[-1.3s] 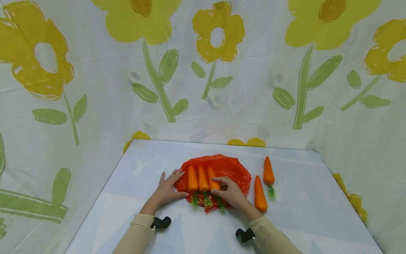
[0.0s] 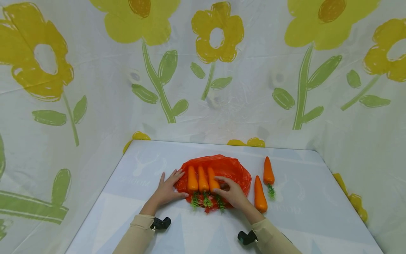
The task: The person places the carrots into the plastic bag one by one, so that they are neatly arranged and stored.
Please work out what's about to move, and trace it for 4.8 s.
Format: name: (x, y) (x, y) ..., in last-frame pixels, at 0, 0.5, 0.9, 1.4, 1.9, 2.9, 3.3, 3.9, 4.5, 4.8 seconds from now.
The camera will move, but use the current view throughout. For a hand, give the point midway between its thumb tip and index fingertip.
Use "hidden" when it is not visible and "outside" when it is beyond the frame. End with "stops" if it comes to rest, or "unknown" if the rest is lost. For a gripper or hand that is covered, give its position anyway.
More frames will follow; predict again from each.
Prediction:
right hand: (212, 185) (217, 184) (220, 184) (225, 182) (229, 181) (238, 178) (243, 177) (249, 175) (258, 174) (262, 172)

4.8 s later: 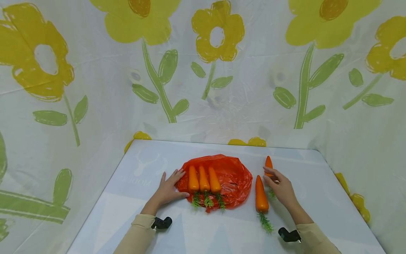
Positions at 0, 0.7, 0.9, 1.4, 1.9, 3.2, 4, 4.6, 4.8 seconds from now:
orange toy carrot: (269, 167) (269, 167) (269, 167) (269, 167) (269, 172) (275, 180) stops
right hand: (263, 172) (269, 172) (270, 172) (269, 174) (267, 174) (272, 187) stops

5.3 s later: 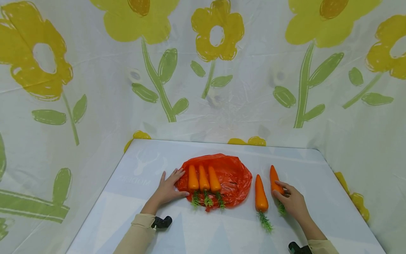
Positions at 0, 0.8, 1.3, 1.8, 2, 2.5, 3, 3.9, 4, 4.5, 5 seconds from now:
orange toy carrot: (275, 181) (274, 181) (273, 181) (271, 181) (271, 181) (269, 181) (266, 180) (260, 180) (260, 180) (257, 179) (253, 179)
right hand: (274, 188) (274, 187) (272, 187) (271, 187) (271, 187) (269, 187) (266, 186) (261, 187) (260, 187) (257, 186) (254, 187)

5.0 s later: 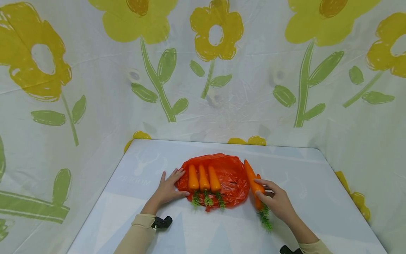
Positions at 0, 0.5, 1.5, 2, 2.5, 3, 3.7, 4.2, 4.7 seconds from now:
orange toy carrot: (253, 179) (248, 180) (237, 180) (232, 180) (226, 179) stops
right hand: (254, 187) (249, 188) (237, 188) (232, 187) (226, 185) (222, 185) (221, 186) (222, 184) (225, 184)

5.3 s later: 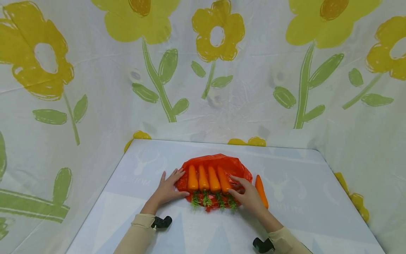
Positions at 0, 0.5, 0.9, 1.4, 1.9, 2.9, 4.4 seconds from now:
right hand: (228, 185) (231, 185) (234, 184) (239, 183) (244, 184) (253, 186) (254, 199)

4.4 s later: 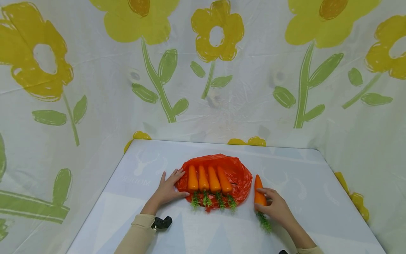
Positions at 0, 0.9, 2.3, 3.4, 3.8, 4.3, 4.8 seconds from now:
orange toy carrot: (259, 193) (265, 190) (266, 188) (263, 186) (260, 186) (257, 183) (254, 181)
right hand: (254, 198) (260, 196) (262, 194) (259, 192) (256, 192) (254, 190) (250, 189)

